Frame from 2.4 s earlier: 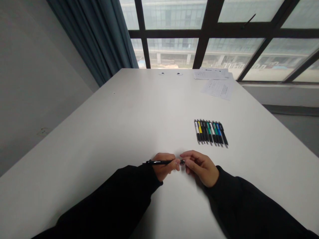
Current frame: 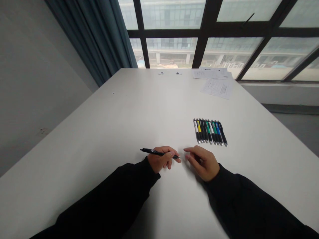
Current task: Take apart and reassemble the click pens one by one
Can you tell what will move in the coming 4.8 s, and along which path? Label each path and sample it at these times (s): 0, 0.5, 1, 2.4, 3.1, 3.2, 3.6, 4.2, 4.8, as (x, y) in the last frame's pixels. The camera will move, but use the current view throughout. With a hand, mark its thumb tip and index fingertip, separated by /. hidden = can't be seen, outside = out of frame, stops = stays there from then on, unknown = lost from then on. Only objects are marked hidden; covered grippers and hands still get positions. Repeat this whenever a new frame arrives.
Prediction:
black click pen barrel: (158, 153) (155, 155) (154, 153) (153, 152) (151, 149) (151, 149) (165, 160) (183, 157) (186, 156)
small metal pen spring: (178, 158) (182, 161) (186, 158) stops
thin ink refill: hidden (179, 160) (179, 159) (184, 156) (186, 158) (186, 157) (184, 155) stops
left hand: (175, 152)/(178, 156) (178, 160)/(175, 160) (177, 158)/(174, 158) (174, 152)/(172, 154) (171, 148)/(167, 149) (171, 147)/(166, 148) (180, 167)/(175, 163) (175, 160)/(175, 156) (172, 154)/(175, 153)
right hand: (188, 157)/(184, 151) (187, 163)/(187, 164) (192, 160)/(191, 160) (196, 158)/(196, 160) (198, 160)/(198, 161) (197, 160)/(198, 160) (183, 170)/(180, 166) (199, 162)/(198, 160) (199, 160)/(198, 159)

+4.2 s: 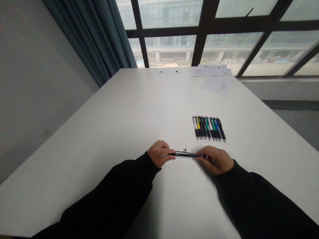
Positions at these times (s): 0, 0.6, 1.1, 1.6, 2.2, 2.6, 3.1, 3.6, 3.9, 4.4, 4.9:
black click pen barrel: (183, 154) (186, 153) (186, 153) (186, 153) (181, 165) (184, 175) (185, 178) (185, 181) (185, 182) stops
thin ink refill: (185, 152) (185, 152) (185, 152) (185, 152) (185, 152) (185, 152) (185, 152) (199, 151) (204, 151) (203, 156) (196, 161)
left hand: (175, 157)/(175, 153) (172, 152)/(175, 150) (172, 152)/(173, 149) (170, 150)/(173, 148) (177, 154)/(180, 158) (187, 173)/(187, 172) (187, 179)/(187, 175) (187, 183)/(188, 178) (187, 186)/(189, 180) stops
right hand: (199, 158)/(198, 157) (199, 157)/(198, 156) (199, 158)/(198, 155) (198, 158)/(200, 155) (197, 161)/(194, 160) (195, 156)/(192, 148) (195, 155)/(194, 156) (211, 146)/(208, 146) (213, 142)/(210, 144) (211, 144)/(209, 146) (195, 160)/(194, 162)

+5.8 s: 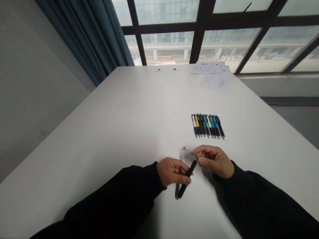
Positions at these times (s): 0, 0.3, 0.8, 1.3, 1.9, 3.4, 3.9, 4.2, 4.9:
small metal pen spring: (185, 150) (185, 150) (186, 151) (197, 155) (200, 158) stops
right hand: (198, 159)/(192, 155) (192, 155)/(192, 152) (188, 153)/(188, 152) (197, 151)/(199, 154) (203, 156)/(203, 154) (202, 157)/(201, 152) (202, 158)/(199, 152) (200, 159)/(198, 153) (189, 152)/(185, 151)

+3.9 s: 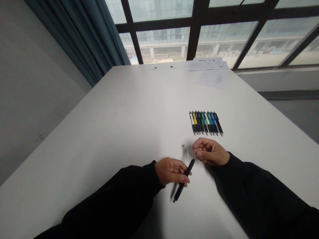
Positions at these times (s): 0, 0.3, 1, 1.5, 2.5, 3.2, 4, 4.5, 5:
black click pen barrel: (184, 180) (184, 179) (185, 180) (184, 179) (183, 181) (183, 181) (179, 158) (189, 159) (187, 159)
silver pen tip cone: (183, 145) (183, 145) (183, 146) (195, 154) (195, 159) (195, 159) (189, 176) (177, 178) (183, 180)
left hand: (189, 182)/(190, 175) (189, 182)/(190, 175) (190, 183)/(191, 175) (188, 182)/(190, 175) (189, 182)/(189, 176) (189, 182)/(189, 177) (184, 164)/(180, 158) (185, 168)/(185, 163) (192, 174)/(189, 166)
right hand: (198, 155)/(196, 149) (196, 157)/(195, 150) (186, 150)/(182, 149) (197, 155)/(194, 149) (195, 156)/(191, 157) (193, 157)/(198, 163) (189, 171)/(184, 158) (198, 146)/(195, 145) (191, 137)/(190, 155)

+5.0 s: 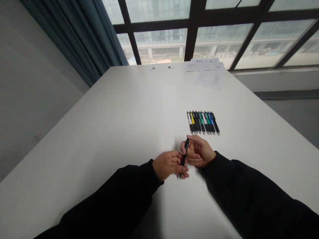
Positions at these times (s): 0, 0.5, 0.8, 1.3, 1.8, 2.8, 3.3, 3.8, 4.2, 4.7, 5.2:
black click pen barrel: (183, 157) (180, 153) (179, 134) (183, 120) (186, 122) stops
silver pen tip cone: (179, 178) (178, 175) (181, 162) (184, 146) (186, 133) stops
left hand: (188, 171)/(185, 163) (186, 165)/(180, 158) (183, 143)/(177, 139) (185, 125)/(184, 125) (190, 121)/(188, 125) (156, 238)/(167, 188) (161, 219)/(174, 174) (169, 199)/(178, 164) (167, 206)/(177, 161) (169, 198)/(176, 160) unknown
right hand: (187, 136)/(186, 153) (187, 136)/(181, 147) (180, 146)/(182, 141) (180, 149)/(182, 152) (182, 146)/(184, 150) outside/(198, 191) unknown

